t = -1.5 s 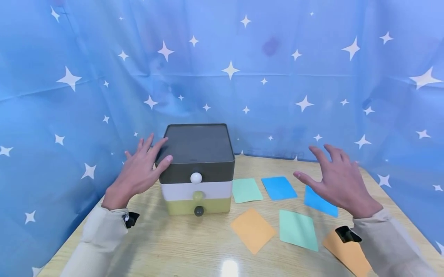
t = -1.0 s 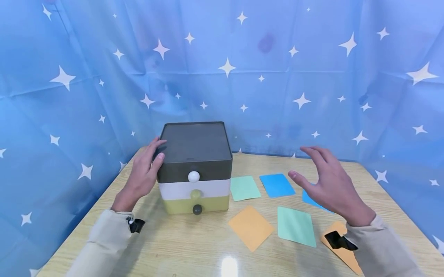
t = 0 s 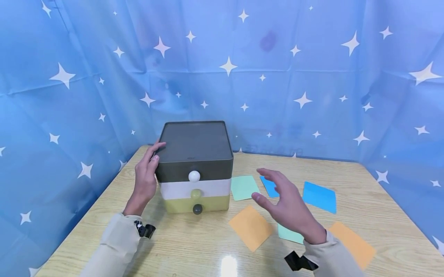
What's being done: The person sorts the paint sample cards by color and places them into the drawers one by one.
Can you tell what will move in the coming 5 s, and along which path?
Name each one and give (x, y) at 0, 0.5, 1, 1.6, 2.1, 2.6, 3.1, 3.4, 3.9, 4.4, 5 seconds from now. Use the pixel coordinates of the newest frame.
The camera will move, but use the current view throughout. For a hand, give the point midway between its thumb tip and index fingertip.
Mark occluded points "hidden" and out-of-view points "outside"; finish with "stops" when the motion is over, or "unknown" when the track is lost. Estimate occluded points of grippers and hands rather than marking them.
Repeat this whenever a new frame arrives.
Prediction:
dark gray drawer with white knob: (195, 170) (195, 170) (195, 170) (195, 170) (195, 170) (195, 171) (193, 178) (193, 181) (191, 187) (190, 191) (190, 191)
right hand: (260, 182) (244, 189) (226, 188) (208, 181) (198, 179) (194, 180) (195, 192) (194, 200) (190, 213) (190, 220) (217, 259)

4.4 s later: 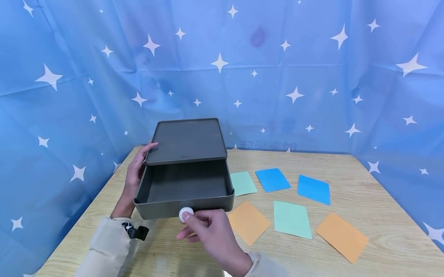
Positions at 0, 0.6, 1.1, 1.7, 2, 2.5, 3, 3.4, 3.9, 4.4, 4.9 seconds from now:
orange paint sample card: (249, 223) (249, 223) (249, 223) (246, 221) (246, 222) (251, 210) (255, 190) (256, 175) (245, 167) (224, 171) (202, 180)
right hand: (185, 218) (213, 256) (250, 230) (254, 227) (253, 228) (257, 218) (259, 197) (261, 181) (252, 172) (231, 178) (207, 187)

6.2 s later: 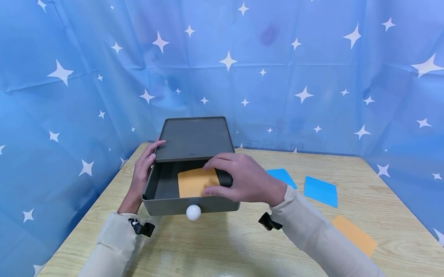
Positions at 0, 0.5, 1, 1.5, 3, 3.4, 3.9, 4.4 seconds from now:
orange paint sample card: (354, 236) (354, 236) (354, 236) (354, 236) (349, 237) (351, 233) (345, 217) (337, 208)
right hand: (211, 183) (242, 177) (300, 187) (322, 212) (347, 241) (349, 239) (344, 230) (338, 224)

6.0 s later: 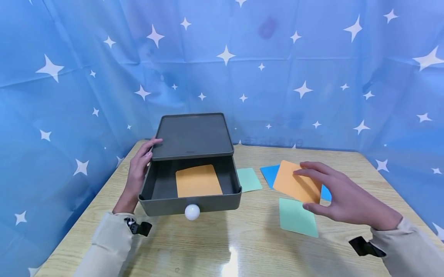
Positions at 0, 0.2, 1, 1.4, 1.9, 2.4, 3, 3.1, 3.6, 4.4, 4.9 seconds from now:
orange paint sample card: (298, 182) (293, 179) (269, 174) (256, 176) (228, 181) (211, 180) (200, 178) stops
right hand: (304, 192) (299, 187) (277, 182) (267, 185) (241, 191) (224, 189) (211, 186) (210, 185) (210, 185) (205, 192) (196, 221)

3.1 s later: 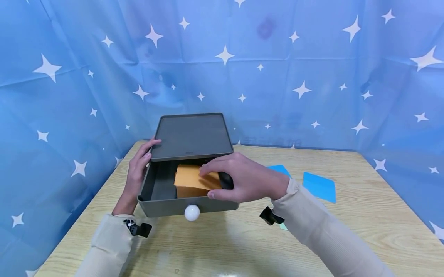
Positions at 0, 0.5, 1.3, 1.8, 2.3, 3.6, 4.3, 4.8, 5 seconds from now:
dark gray drawer with white knob: (190, 187) (190, 187) (190, 187) (190, 187) (191, 185) (193, 165) stops
right hand: (210, 186) (210, 186) (205, 193) (196, 222) (194, 210) (200, 171) (195, 178) (201, 189) (201, 189)

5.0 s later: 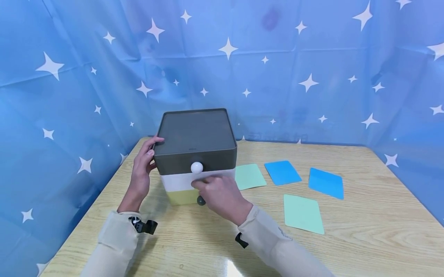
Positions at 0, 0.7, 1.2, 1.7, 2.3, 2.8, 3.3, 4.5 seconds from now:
white drawer with green knob: (198, 181) (198, 192) (198, 199) (199, 203) stops
light green paint sample card: (250, 176) (250, 176) (250, 176) (250, 176) (250, 176) (250, 176) (249, 176) (262, 180)
right hand: (205, 187) (207, 207) (206, 225) (208, 233) (231, 253) (255, 203) (254, 178) (272, 186)

